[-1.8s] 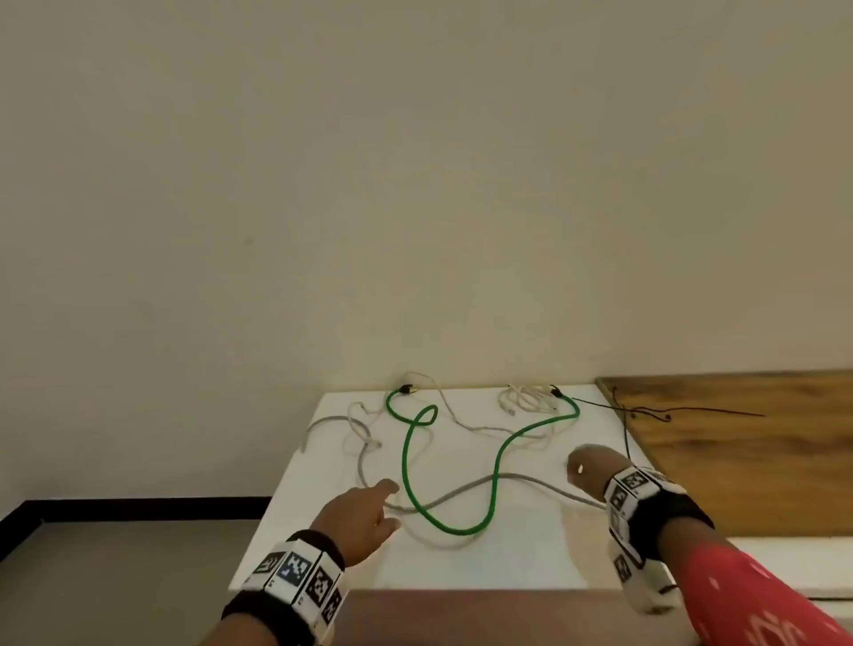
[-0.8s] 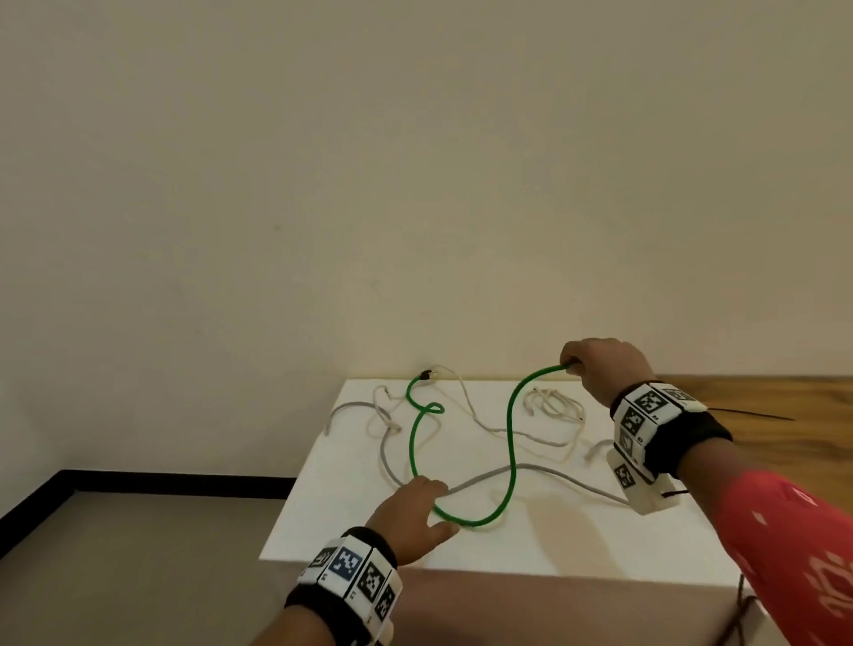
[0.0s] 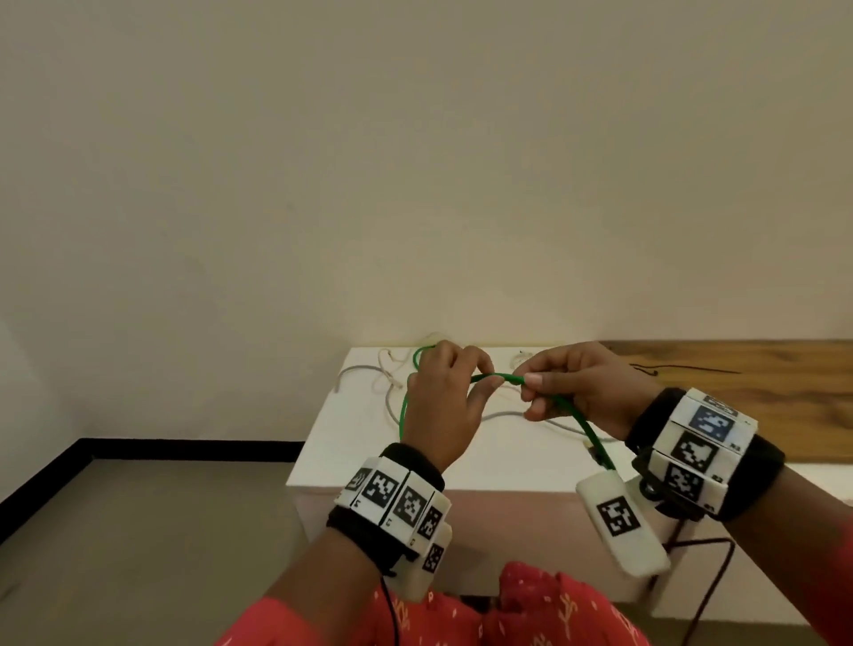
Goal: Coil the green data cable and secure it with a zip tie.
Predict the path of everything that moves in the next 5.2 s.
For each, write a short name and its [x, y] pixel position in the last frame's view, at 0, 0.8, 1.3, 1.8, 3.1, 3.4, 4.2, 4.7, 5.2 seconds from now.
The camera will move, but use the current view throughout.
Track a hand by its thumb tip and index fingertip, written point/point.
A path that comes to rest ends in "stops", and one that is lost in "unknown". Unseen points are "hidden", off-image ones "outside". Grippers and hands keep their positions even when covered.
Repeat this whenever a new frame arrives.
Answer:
green data cable: [496, 377] [481, 359] [412, 444] [416, 460] [535, 392] [546, 410] [531, 419] [525, 432] [560, 391]
left hand: [501, 373]/[488, 369] [423, 375]/[423, 394] [539, 468]/[540, 461] [536, 482]/[523, 491] [508, 436]/[526, 402] [525, 441]/[528, 418] [510, 471]/[514, 480] [526, 427]/[502, 432] [495, 423]/[489, 422]
right hand: [522, 379]/[514, 384] [573, 390]/[560, 397] [563, 382]/[558, 385] [532, 432]/[538, 440] [590, 363]/[562, 374] [587, 388]/[555, 380] [524, 460]/[526, 455] [513, 442]/[534, 467] [597, 363]/[599, 387]

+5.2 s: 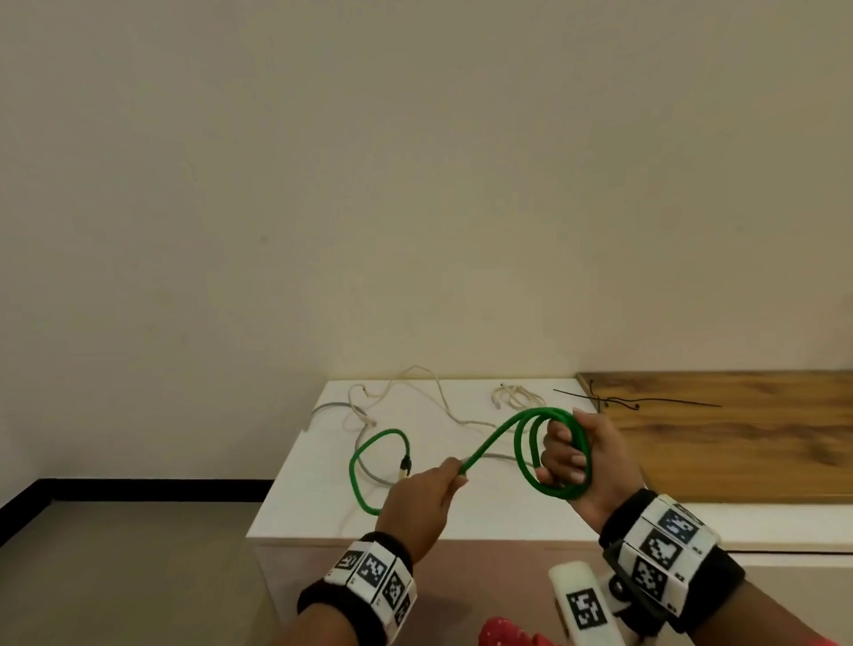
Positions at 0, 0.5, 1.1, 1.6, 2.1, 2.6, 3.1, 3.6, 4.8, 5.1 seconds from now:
green data cable: [526, 440] [543, 424] [511, 474] [533, 468] [544, 441] [509, 471] [501, 526] [505, 505] [479, 456] [475, 461]
left hand: [466, 469]/[461, 467] [498, 536]/[495, 513] [508, 474]/[482, 474] [472, 466]/[482, 478] [502, 533]/[501, 516] [501, 513]/[500, 509] [485, 467]/[481, 486] [468, 445]/[503, 486] [455, 427]/[468, 451] [453, 434]/[467, 456]
right hand: [568, 405]/[568, 434] [533, 421]/[525, 430] [485, 488]/[510, 506] [532, 428]/[537, 471] [559, 398]/[547, 410] [494, 474]/[497, 489] [478, 466]/[481, 519] [503, 442]/[492, 485] [633, 432]/[625, 419] [621, 409]/[621, 415]

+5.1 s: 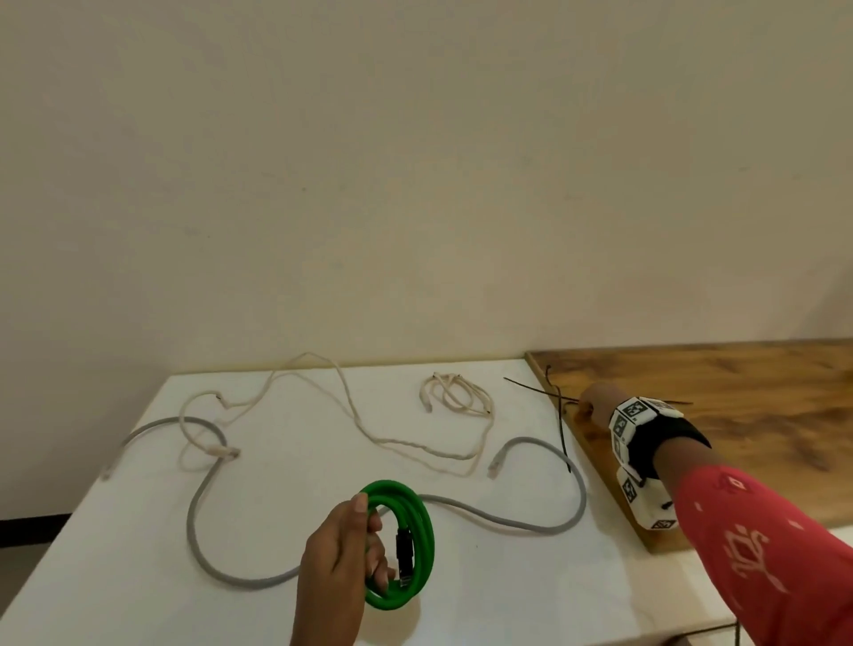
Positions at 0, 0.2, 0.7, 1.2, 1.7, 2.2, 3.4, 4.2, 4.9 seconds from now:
green data cable: [396, 543] [397, 562] [408, 574] outside outside outside outside outside outside
black zip tie: [549, 393] [549, 402] [568, 358] [594, 569] outside outside outside outside outside
black zip tie: [560, 418] [538, 412] [516, 422] stops
black zip tie: [673, 402] [706, 441] [803, 568] stops
left hand: [357, 497]/[381, 535] [358, 511]/[384, 549] [366, 523]/[393, 563] [341, 589]/[384, 632] outside outside outside outside outside
right hand: [592, 411]/[589, 415] [595, 420]/[586, 424] [608, 366]/[587, 373] [565, 563]/[560, 594] outside outside outside outside outside

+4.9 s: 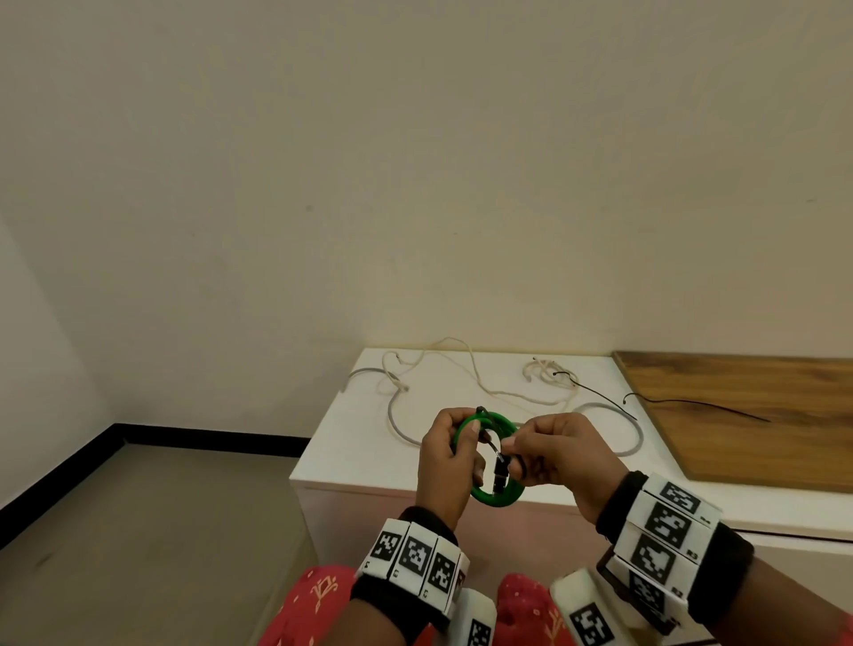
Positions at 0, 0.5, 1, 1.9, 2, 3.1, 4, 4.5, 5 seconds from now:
green data cable: [489, 459] [488, 462] [489, 463] [499, 474] [506, 482] [531, 512] [478, 499] [358, 446] [352, 444]
black zip tie: [494, 448] [494, 450] [493, 450] [498, 455] [502, 451] [527, 401] [494, 399] [338, 401] [339, 405]
left hand: [472, 421]/[481, 419] [468, 423]/[479, 420] [468, 424]/[479, 419] [480, 433]/[493, 430] [490, 438]/[503, 436] [519, 461]/[533, 463] [466, 449]/[473, 457] [344, 430]/[349, 425] [330, 430]/[335, 414]
right hand: [502, 445]/[510, 456] [501, 447]/[506, 459] [502, 450]/[505, 459] [502, 442]/[507, 454] [505, 439]/[510, 451] [518, 426]/[519, 437] [466, 434]/[468, 441] [381, 451]/[377, 438] [418, 428]/[410, 419]

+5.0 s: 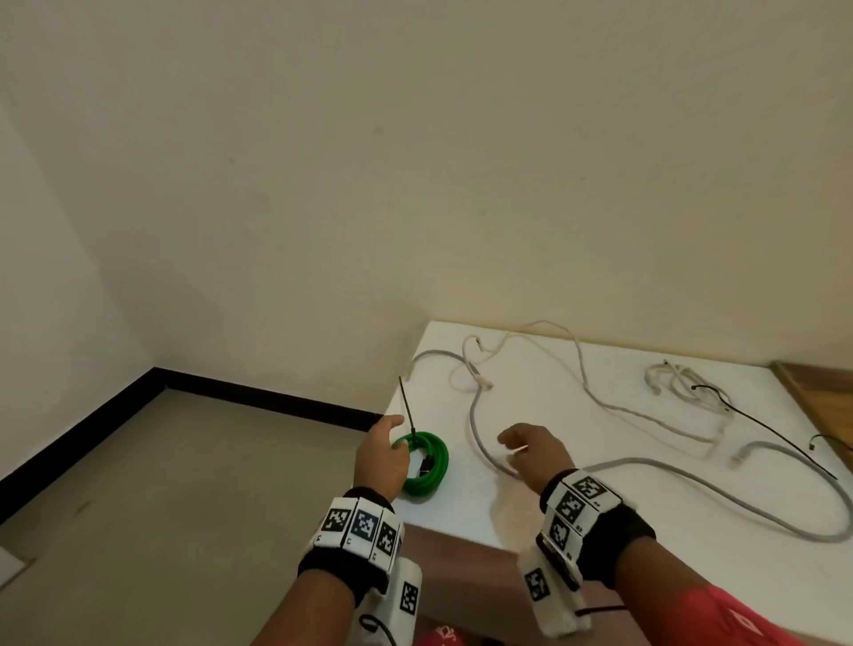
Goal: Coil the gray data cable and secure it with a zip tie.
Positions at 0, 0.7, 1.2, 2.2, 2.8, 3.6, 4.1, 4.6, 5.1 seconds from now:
gray data cable: [613, 462] [649, 513] [678, 615] outside outside outside outside [827, 564] outside
left hand: [396, 442]/[401, 419] [505, 458]/[484, 439] [572, 442]/[596, 422] [842, 504]/[835, 523] [729, 418]/[758, 451] outside [811, 613]/outside outside [784, 566]/[789, 609]
right hand: [515, 455]/[501, 437] [562, 549]/[554, 534] [704, 522]/[688, 519] outside outside outside outside [779, 594]/[748, 566] [836, 555]/outside

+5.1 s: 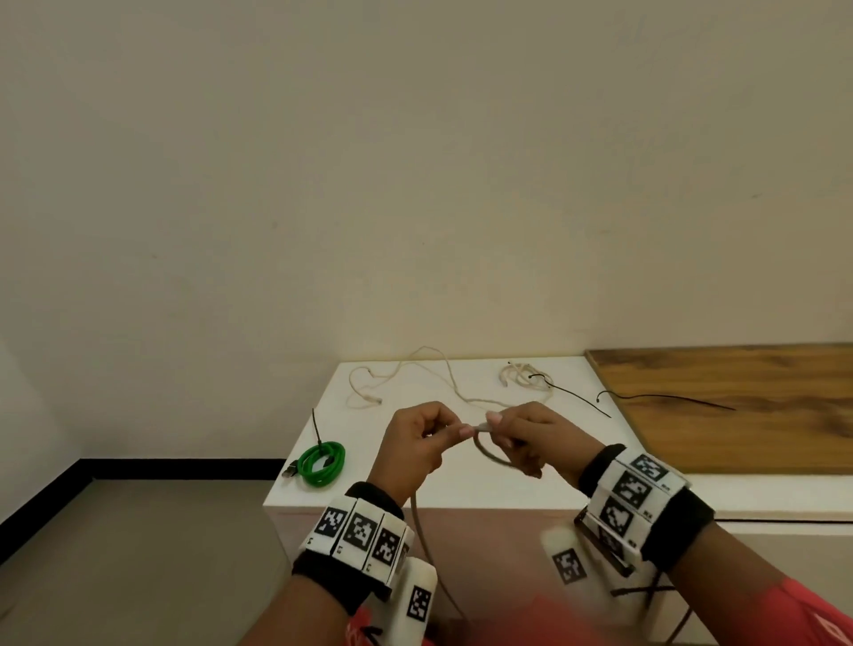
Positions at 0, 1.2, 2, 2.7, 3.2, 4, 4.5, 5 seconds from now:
gray data cable: [482, 444] [536, 372] [508, 387] [523, 381] [514, 393] [495, 415] [501, 405] [503, 399]
left hand: [468, 426]/[460, 440] [492, 457]/[507, 483] [495, 424]/[474, 434] [464, 439]/[481, 446] [507, 470]/[518, 439] [448, 414]/[445, 439] [480, 454]/[494, 467] [492, 490]/[499, 497]
right hand: [480, 411]/[512, 447] [573, 323]/[588, 341] [501, 389]/[514, 409] [567, 342]/[571, 364] [504, 367]/[497, 386] [496, 388]/[522, 427] [524, 350]/[525, 378] [533, 343]/[523, 366]

